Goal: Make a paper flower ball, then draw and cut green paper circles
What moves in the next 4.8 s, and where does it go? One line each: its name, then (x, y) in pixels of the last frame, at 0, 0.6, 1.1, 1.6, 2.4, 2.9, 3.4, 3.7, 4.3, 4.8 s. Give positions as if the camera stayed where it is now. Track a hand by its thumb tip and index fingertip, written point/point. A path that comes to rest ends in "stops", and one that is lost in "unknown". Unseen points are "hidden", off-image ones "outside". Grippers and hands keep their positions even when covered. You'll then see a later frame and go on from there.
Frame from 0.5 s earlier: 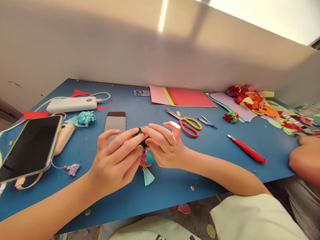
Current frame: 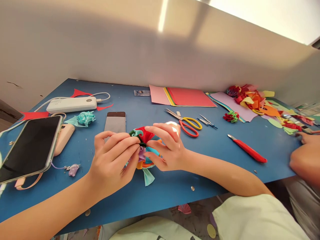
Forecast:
multicolored paper flower ball: (145, 147) (143, 147) (147, 151) (145, 150) (144, 151) (146, 155) (145, 153) (145, 153) (144, 152) (144, 151)
left hand: (136, 148)/(141, 150) (136, 150)/(141, 148) (134, 148)/(139, 150) (135, 148)/(139, 147) (134, 151)/(141, 149) (136, 156)/(142, 160) (135, 155)/(138, 160) (137, 156)/(139, 157) (138, 154)/(136, 160) (138, 156)/(137, 161)
right hand: (147, 150)/(150, 146) (146, 147)/(144, 148) (145, 146)/(146, 148) (148, 145)/(144, 149) (147, 147)/(143, 151) (143, 151)/(147, 154) (146, 150)/(146, 156) (144, 151)/(146, 155) (148, 149)/(152, 156) (147, 150)/(150, 156)

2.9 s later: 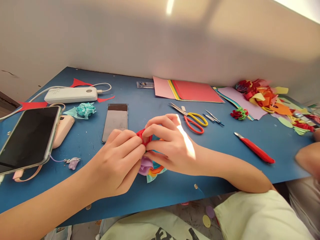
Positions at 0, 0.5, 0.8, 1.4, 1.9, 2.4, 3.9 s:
multicolored paper flower ball: (150, 152) (148, 150) (149, 149) (147, 148) (147, 147) (146, 143) (147, 143)
left hand: (139, 153)/(144, 157) (137, 152)/(140, 156) (139, 152)/(141, 154) (140, 151)/(138, 157) (140, 153)/(139, 158) (136, 150)/(142, 151) (140, 152)/(143, 151)

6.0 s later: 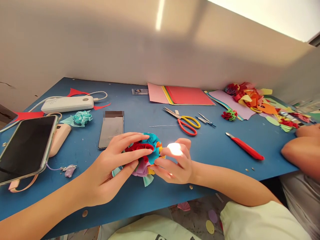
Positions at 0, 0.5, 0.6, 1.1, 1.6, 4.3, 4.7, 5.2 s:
multicolored paper flower ball: (144, 155) (146, 155) (149, 150) (148, 147) (142, 110) (156, 91) stops
left hand: (133, 159)/(152, 153) (135, 149)/(143, 133) (134, 141)/(136, 127) (143, 143)/(139, 134) (136, 99)/(136, 91) (172, 86)/(171, 89) (172, 90)/(170, 92) (170, 89)/(169, 92)
right hand: (152, 165)/(158, 162) (160, 165)/(158, 147) (162, 151)/(160, 133) (157, 150)/(157, 127) (152, 116)/(159, 97) (177, 99)/(178, 97) stops

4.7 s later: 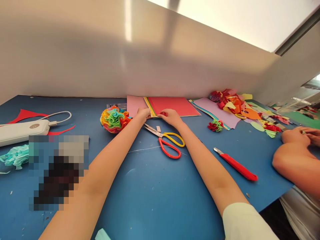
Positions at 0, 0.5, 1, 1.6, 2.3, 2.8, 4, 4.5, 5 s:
right hand: (159, 115)/(160, 113) (159, 115)/(160, 112) (157, 117)/(160, 113) (159, 118)/(160, 115) (163, 110)/(163, 108) (162, 110)/(162, 108) (160, 116)/(161, 113) (161, 114)/(163, 110) (166, 113)/(168, 110)

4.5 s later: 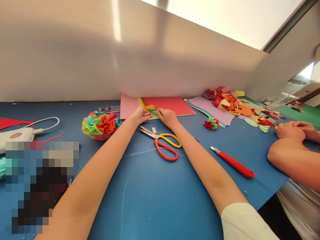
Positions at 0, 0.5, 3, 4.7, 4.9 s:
light green paper sheet: (154, 115) (159, 113) (155, 114) (143, 201) (131, 205)
stack of colored paper with red top sheet: (167, 106) (170, 105) (175, 105) (170, 110) (170, 110)
red and yellow scissors: (161, 141) (161, 141) (161, 141) (171, 134) (175, 136)
left hand: (149, 104)/(150, 107) (162, 110)/(161, 110) (140, 105)/(131, 102) (101, 225)/(103, 201) (76, 220)/(81, 192)
right hand: (156, 115)/(158, 111) (161, 114)/(164, 111) (173, 113)/(175, 110) (170, 144)/(168, 135) (165, 155)/(163, 153)

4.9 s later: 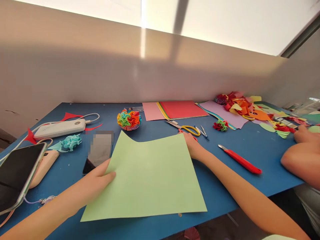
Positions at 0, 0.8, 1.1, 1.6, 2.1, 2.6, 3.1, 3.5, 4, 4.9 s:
light green paper sheet: (149, 177) (130, 173) (141, 175) (152, 161) (143, 159) (158, 152) (157, 156) (161, 145) (153, 172) (157, 173)
thin white wire: hidden (193, 166) (193, 165) (194, 162) (195, 157) stops
left hand: (122, 168)/(118, 159) (102, 166)/(99, 155) (116, 165)/(116, 161) (135, 163)/(134, 158) (133, 190)/(140, 179) (129, 178)/(148, 167) (139, 173)/(151, 162) (138, 197)/(151, 184) (105, 197)/(121, 190) (118, 179)/(135, 173)
right hand: (176, 146)/(174, 144) (184, 150)/(185, 153) (201, 149)/(203, 153) (178, 163)/(178, 153) (165, 179)/(155, 176) (177, 161)/(177, 169) (177, 163)/(185, 173) (186, 152)/(184, 159) (184, 196)/(172, 183) (181, 191)/(169, 184)

